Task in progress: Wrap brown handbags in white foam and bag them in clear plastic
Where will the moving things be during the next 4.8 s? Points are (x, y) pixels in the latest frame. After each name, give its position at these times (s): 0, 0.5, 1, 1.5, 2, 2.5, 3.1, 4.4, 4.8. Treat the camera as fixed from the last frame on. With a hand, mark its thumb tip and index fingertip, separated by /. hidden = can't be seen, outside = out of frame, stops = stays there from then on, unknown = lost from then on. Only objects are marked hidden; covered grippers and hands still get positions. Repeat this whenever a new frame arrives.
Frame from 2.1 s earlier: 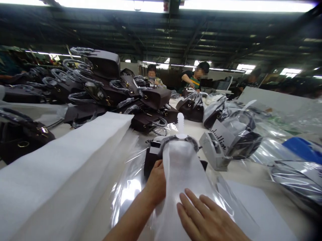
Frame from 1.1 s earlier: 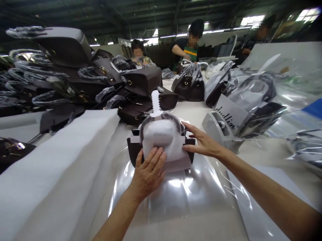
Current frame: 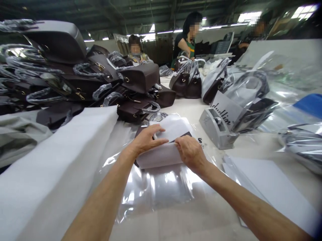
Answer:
brown handbag: (164, 144) (168, 144) (175, 174) (174, 179) (171, 175) (171, 175) (171, 173) (168, 169) (173, 167)
white foam sheet: (166, 142) (168, 145) (174, 154) (173, 139) (166, 134) (165, 125) (163, 124) (174, 151) (176, 148)
left hand: (168, 140)/(166, 132) (164, 145)/(165, 137) (166, 161)/(172, 156) (154, 204)/(152, 187) (152, 194)/(153, 194) (181, 206)/(183, 207) (186, 186)/(190, 184) (213, 172)/(209, 160) (211, 154)/(207, 140)
right hand: (176, 143)/(176, 146) (186, 143)/(183, 143) (204, 187)/(200, 188) (201, 194)/(197, 196) (203, 207)/(197, 201) (183, 223)/(174, 201) (161, 112)/(164, 109) (182, 175)/(172, 173) (177, 177)/(170, 171)

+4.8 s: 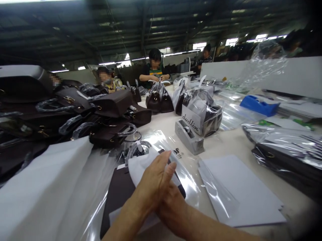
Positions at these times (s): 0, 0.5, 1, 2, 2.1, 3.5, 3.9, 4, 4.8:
brown handbag: (141, 191) (144, 191) (143, 190) (141, 198) (142, 199) hidden (135, 198) (136, 201) (133, 204)
white foam sheet: (143, 171) (147, 173) (148, 176) (150, 186) (151, 186) hidden (145, 187) (147, 189) (143, 192)
clear tape strip: hidden hidden hidden hidden hidden (200, 139) (200, 152) (200, 157) (161, 208)
left hand: (169, 169)/(169, 155) (168, 184)/(171, 176) (163, 189)/(168, 182) (170, 208)/(175, 199) (173, 210)/(175, 199) unknown
right hand: (148, 200)/(142, 196) (177, 198)/(175, 180) (173, 189)/(172, 190) (172, 186)/(169, 181) (172, 185)/(168, 177) (202, 137)/(204, 140) (202, 147)/(204, 151) (200, 149)/(203, 154) (158, 204)/(168, 215)

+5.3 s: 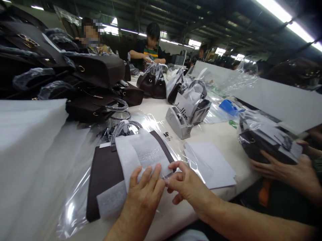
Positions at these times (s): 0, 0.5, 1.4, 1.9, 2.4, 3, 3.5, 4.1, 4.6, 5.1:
brown handbag: (130, 173) (132, 173) (137, 168) (139, 167) (137, 164) (138, 163) (135, 168) (130, 174) (130, 174) (135, 174)
white foam sheet: (142, 161) (143, 161) (146, 159) (147, 158) (141, 155) (138, 156) (139, 163) (131, 172) (130, 171) (134, 170)
left hand: (160, 184)/(162, 184) (161, 182)/(163, 183) (161, 181)/(163, 182) (163, 181)/(165, 180) (144, 181)/(154, 175) (110, 147)/(114, 147) (104, 208)/(107, 209) (101, 197)/(100, 198) (100, 197)/(99, 197) (97, 207)/(103, 199)
right hand: (166, 182)/(169, 172) (168, 176)/(177, 178) (173, 183)/(175, 192) (171, 181)/(175, 188) (148, 146)/(141, 138) (135, 174)/(127, 157) (133, 179)/(117, 161) (134, 195)/(98, 205) (127, 209)/(100, 215) (120, 215)/(100, 216)

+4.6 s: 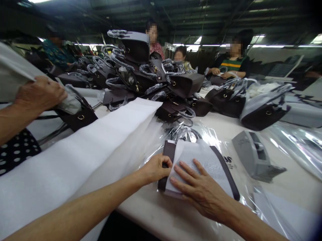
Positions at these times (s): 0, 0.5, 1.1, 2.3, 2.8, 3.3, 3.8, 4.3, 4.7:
brown handbag: (196, 169) (199, 172) (201, 173) hidden hidden hidden (194, 166) (189, 166) (189, 166)
white foam sheet: (197, 167) (199, 168) (202, 172) hidden hidden hidden (197, 168) (192, 167) (192, 167)
clear tape strip: hidden hidden hidden (273, 158) (290, 179) (288, 176) (180, 185) (178, 193) (176, 189)
right hand: (187, 192)/(172, 181) (181, 192)/(172, 181) (186, 205)/(176, 188) (280, 154)/(278, 157) (297, 178)/(298, 184) (293, 173)/(292, 180) (184, 183)/(183, 192) (180, 190)/(183, 208) (181, 185)/(181, 194)

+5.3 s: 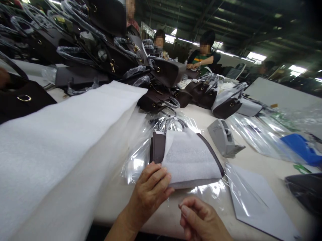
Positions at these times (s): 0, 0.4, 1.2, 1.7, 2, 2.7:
clear tape strip: (179, 206) (180, 200) (178, 179) (176, 174) (175, 171) (182, 179)
left hand: (170, 187)/(172, 178) (170, 187)/(172, 178) (169, 187)/(169, 177) (169, 187)/(171, 177) (169, 187)/(170, 177) (172, 181)/(181, 173)
right hand: (182, 208)/(179, 214) (196, 223)/(193, 226) (185, 179)/(177, 175) unknown

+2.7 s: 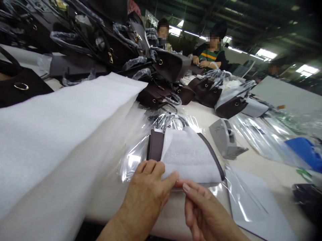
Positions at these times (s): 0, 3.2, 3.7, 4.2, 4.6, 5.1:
clear tape strip: hidden hidden (245, 157) (258, 161) (188, 182) (176, 184)
right hand: (185, 182)/(172, 184) (254, 140)/(252, 142) (250, 155)/(247, 157) (258, 159)/(255, 164) (192, 178)/(191, 189) (179, 179)/(179, 194)

